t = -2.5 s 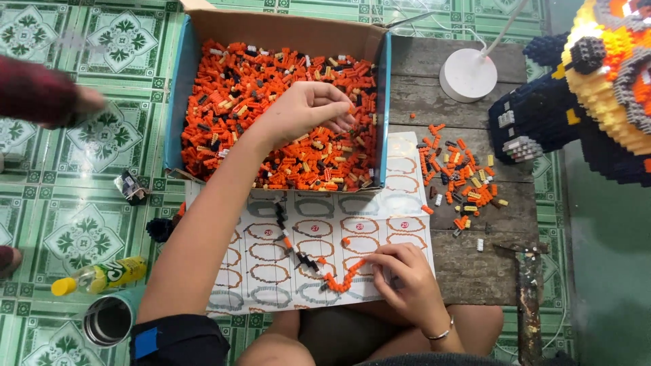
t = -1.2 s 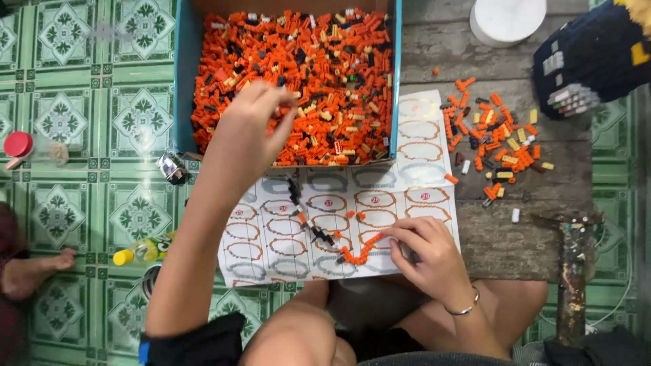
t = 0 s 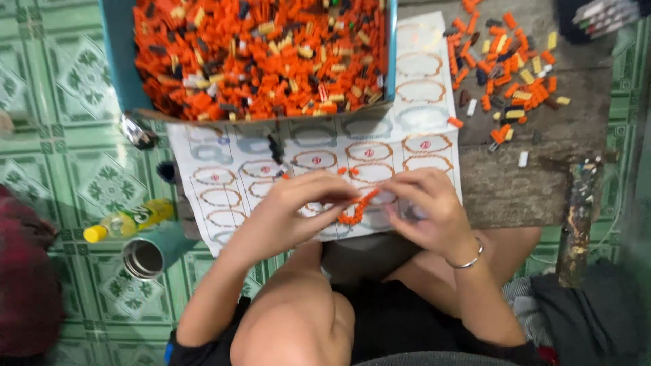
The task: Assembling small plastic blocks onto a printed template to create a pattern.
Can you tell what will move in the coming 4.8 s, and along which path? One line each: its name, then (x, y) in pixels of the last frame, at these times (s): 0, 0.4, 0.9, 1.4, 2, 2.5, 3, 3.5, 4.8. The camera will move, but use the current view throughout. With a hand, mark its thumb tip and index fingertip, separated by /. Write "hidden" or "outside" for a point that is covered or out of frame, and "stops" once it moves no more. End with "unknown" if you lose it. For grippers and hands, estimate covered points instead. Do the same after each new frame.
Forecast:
curved chain of orange, black and white blocks: (348, 218) (305, 188) (298, 190) (318, 198) (318, 200) (314, 199) (307, 202) (311, 204) (319, 202)
small orange block: hidden (386, 187) (384, 183) (381, 187) (377, 187) (375, 192) (363, 197) (361, 200) (365, 203)
left hand: (343, 209)/(355, 193) (376, 194)/(381, 184) (355, 207)/(352, 192) (336, 211)/(345, 198) (332, 213)/(342, 199) (333, 214)/(342, 199) (337, 215)/(350, 197) (337, 214)/(350, 199) (334, 215)/(344, 200)
right hand: (387, 207)/(386, 187) (389, 195)/(389, 182) (389, 186)/(387, 179) (389, 192)/(384, 182) (387, 193)/(377, 187) (381, 193)/(377, 189) (373, 201)/(369, 194) (373, 205)/(368, 198) (378, 209)/(370, 200)

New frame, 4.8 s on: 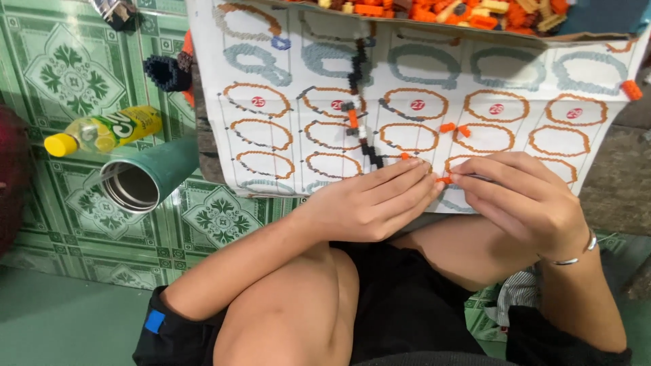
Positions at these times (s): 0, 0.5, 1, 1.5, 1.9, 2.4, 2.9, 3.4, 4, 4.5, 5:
small orange block: (450, 179) (453, 177) (457, 177) (465, 177) (459, 176) (460, 176) hidden hidden hidden hidden hidden
small orange block: (465, 131) (465, 131) (465, 131) (465, 131) (465, 131) (465, 131) (481, 137) (454, 174) stops
left hand: (413, 190)/(437, 177) (410, 191)/(433, 178) (408, 192)/(431, 178) (410, 193)/(431, 178) (414, 197)/(433, 190) (413, 198)/(428, 179) (418, 194)/(429, 182) (411, 197)/(441, 172) stops
right hand: (465, 189)/(462, 178) (464, 188)/(461, 184) (467, 189)/(465, 186) (478, 191)/(473, 185) (469, 187)/(470, 182) (474, 189)/(468, 182) (486, 143)/(493, 134) (468, 186)/(465, 174) stops

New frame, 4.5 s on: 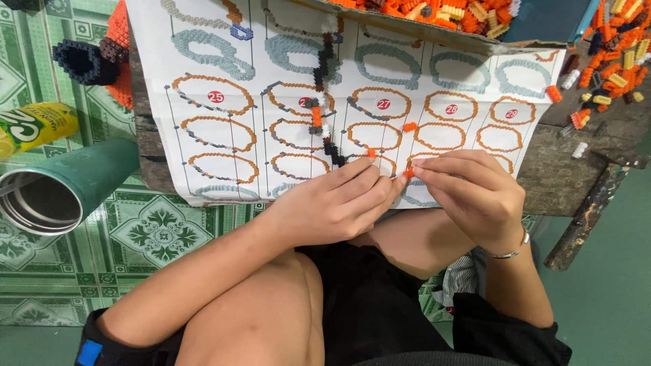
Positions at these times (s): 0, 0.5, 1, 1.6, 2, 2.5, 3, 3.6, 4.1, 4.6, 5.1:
curved chain of orange, black and white blocks: (339, 161) (339, 160) (338, 161) (339, 162) (337, 162) (331, 164) (281, 163) (254, 120) (261, 112) stops
small orange block: (411, 172) (408, 172) (408, 173) (409, 173) (411, 172) (418, 177) (398, 189) (268, 209) (271, 193) (269, 193) (254, 194)
left hand: (373, 193)/(401, 170) (374, 190)/(400, 169) (374, 189)/(400, 168) (375, 189)/(399, 170) (374, 192)/(399, 170) (371, 185)/(395, 175) (299, 217)/(307, 206) (244, 194)/(239, 179) (257, 189)/(251, 173) stops
right hand: (422, 180)/(420, 173) (420, 179)/(418, 173) (420, 178)/(418, 173) (421, 181)/(419, 174) (423, 177)/(422, 172) (421, 178)/(421, 168) (402, 193)/(402, 178) (291, 202)/(278, 195) (292, 192)/(281, 181) (289, 191)/(281, 182) (279, 199)/(269, 190)

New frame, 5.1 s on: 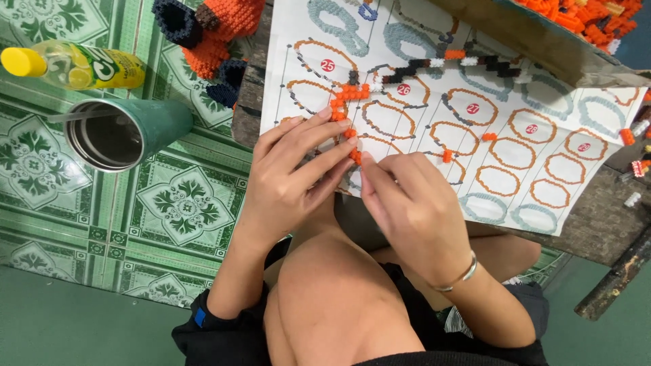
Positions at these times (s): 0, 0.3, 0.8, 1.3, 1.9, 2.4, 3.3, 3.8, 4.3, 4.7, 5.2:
small orange block: (448, 156) (448, 156) (448, 155) (419, 160) (389, 172) (373, 170) (368, 164) hidden hidden hidden hidden
small orange block: (489, 136) (489, 136) (489, 136) (489, 136) (489, 136) (489, 136) (489, 136) (486, 137) (402, 171) (396, 172) (380, 175)
left hand: (349, 160)/(354, 143) (349, 158)/(354, 142) (347, 161)/(352, 140) (348, 160)/(352, 138) (358, 156)/(355, 141) (355, 155)/(354, 141) (355, 154)/(355, 141) (364, 164)/(360, 140) stops
right hand: (369, 174)/(365, 162) (360, 181)/(365, 153) (452, 168)/(462, 140) (429, 163)/(426, 148) (396, 179)/(393, 163) (383, 175)/(379, 163) (371, 179)/(372, 156) (487, 148)/(491, 131) (397, 180)/(410, 161) (400, 182)/(401, 167) (383, 182)/(384, 168)

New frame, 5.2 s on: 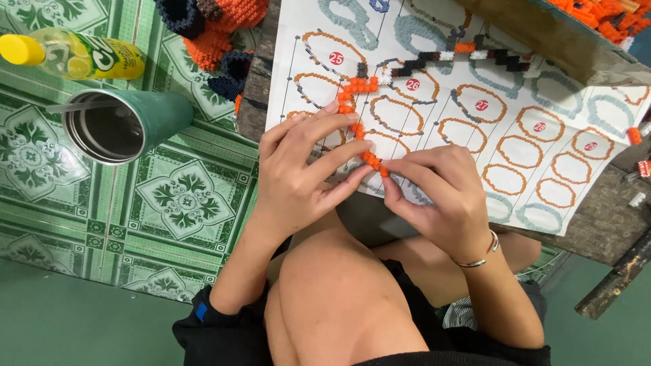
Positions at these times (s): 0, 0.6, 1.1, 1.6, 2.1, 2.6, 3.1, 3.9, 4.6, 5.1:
curved chain of orange, black and white blocks: (388, 75) (388, 76) (385, 75) (390, 76) (388, 172) (429, 183) (423, 183) (447, 185) stops
left hand: (370, 161)/(367, 145) (371, 162)/(367, 144) (368, 162)/(366, 145) (331, 183)/(332, 118) (310, 185)/(315, 133) (295, 173)/(303, 131) (302, 171)/(303, 130) (334, 157)/(338, 146) stops
right hand: (388, 178)/(389, 165) (386, 178)/(389, 165) (387, 177)/(383, 163) (377, 165)/(390, 153) (454, 220)/(452, 204) (528, 151)/(539, 126) (452, 168)/(512, 144) (507, 145)/(531, 140) (504, 144)/(527, 140) (501, 143)/(524, 140)

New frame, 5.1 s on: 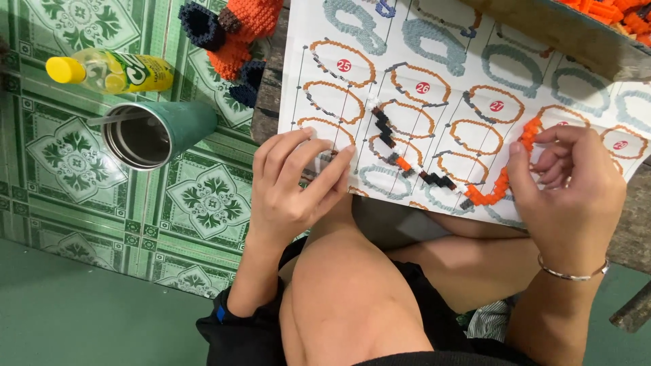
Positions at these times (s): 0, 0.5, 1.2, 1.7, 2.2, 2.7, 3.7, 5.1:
curved chain of orange, black and white blocks: (457, 188) (452, 191) (468, 214) (468, 214) (468, 214) (468, 214) (474, 212) (478, 211)
left hand: (340, 158)/(349, 147) (339, 162)/(351, 145) (331, 177)/(338, 159) (327, 183)/(335, 165) (336, 190)/(333, 166) (325, 183)/(334, 168) (495, 135)/(512, 135) (528, 132)/(548, 128)
right hand: (521, 143)/(545, 139) (511, 151)/(537, 139) outside outside outside unknown

